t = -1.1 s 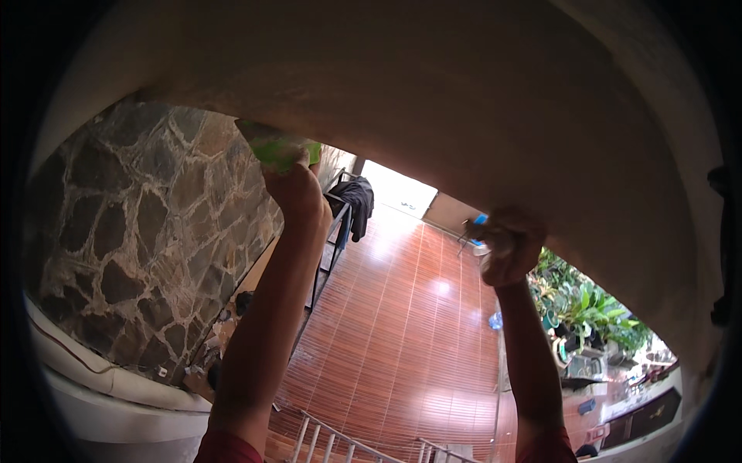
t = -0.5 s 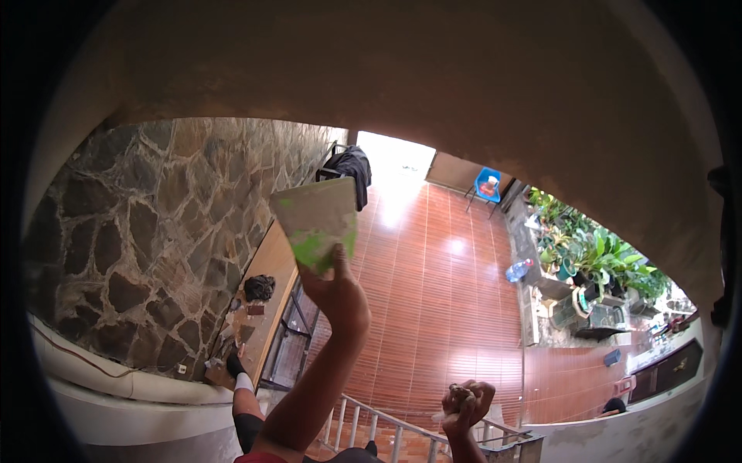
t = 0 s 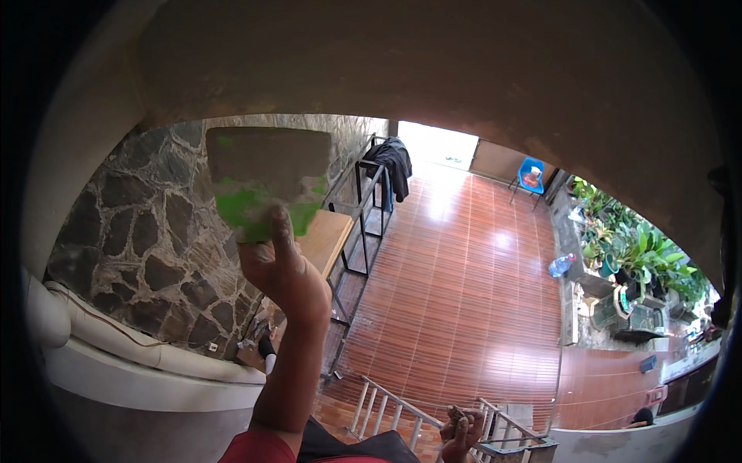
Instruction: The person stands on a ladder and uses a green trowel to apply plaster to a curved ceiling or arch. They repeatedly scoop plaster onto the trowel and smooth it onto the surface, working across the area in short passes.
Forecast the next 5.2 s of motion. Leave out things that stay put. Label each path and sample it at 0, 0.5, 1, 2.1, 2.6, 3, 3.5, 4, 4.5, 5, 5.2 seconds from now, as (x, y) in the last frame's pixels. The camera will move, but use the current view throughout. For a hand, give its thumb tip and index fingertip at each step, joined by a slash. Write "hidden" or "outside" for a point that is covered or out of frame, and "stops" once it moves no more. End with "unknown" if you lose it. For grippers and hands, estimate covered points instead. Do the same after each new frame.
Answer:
green plastic plaster scraper: (269, 182) (371, 83) (504, 221) (339, 373) (294, 305) (346, 82) (372, 170) (375, 60) (352, 41) (355, 148) (334, 59)
small plaster-covered trowel: (456, 421) (470, 430) (485, 426) (494, 436) (483, 438) (476, 432) hidden hidden hidden hidden hidden
left hand: (276, 206)/(263, 195) (371, 125)/(378, 89) (479, 252)/(506, 218) (310, 392)/(318, 375) (288, 329)/(281, 315) (350, 131)/(354, 90) (365, 200)/(375, 165) (370, 127)/(388, 83) (342, 100)/(356, 47) (335, 186)/(351, 142) (327, 109)/(338, 50)
right hand: (461, 418)/(464, 410) (477, 424)/(475, 418) (496, 423)/(494, 416) (498, 432)/(502, 427) (484, 432)/(489, 428) (478, 430)/(482, 426) (474, 425)/(477, 421) (471, 422)/(474, 419) stops

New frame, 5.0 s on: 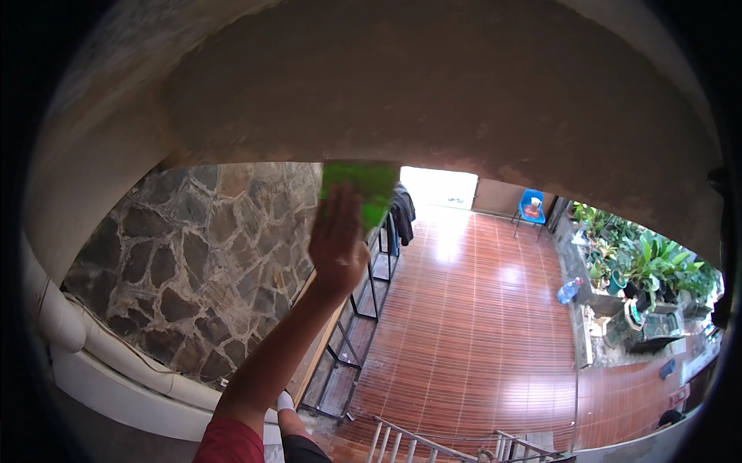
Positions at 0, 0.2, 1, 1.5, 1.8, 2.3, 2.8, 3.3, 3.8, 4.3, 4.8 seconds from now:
green plastic plaster scraper: (361, 190) (341, 117) (317, 121) (347, 185) (318, 114) (356, 137) (401, 172) (366, 339) (390, 396) (381, 392) (366, 383)
small plaster-covered trowel: hidden hidden hidden hidden hidden hidden hidden (495, 447) (395, 417) (376, 411) (370, 412)
left hand: (345, 222)/(357, 185) (338, 158)/(344, 111) (320, 160)/(322, 117) (343, 216)/(347, 183) (325, 159)/(324, 122) (360, 171)/(360, 138) (402, 209)/(410, 183) (354, 360)/(348, 336) (373, 416)/(365, 409) (372, 421)/(364, 420) (353, 407)/(343, 407)
right hand: (484, 445)/(486, 442) (483, 446)/(486, 443) (485, 449)/(486, 446) (488, 451)/(489, 447) (489, 454)/(490, 450) (490, 456)/(491, 452) (493, 456)/(495, 452) (509, 443)/(503, 437) (388, 444)/(394, 427) (377, 431)/(382, 419) (533, 438)/(549, 425)

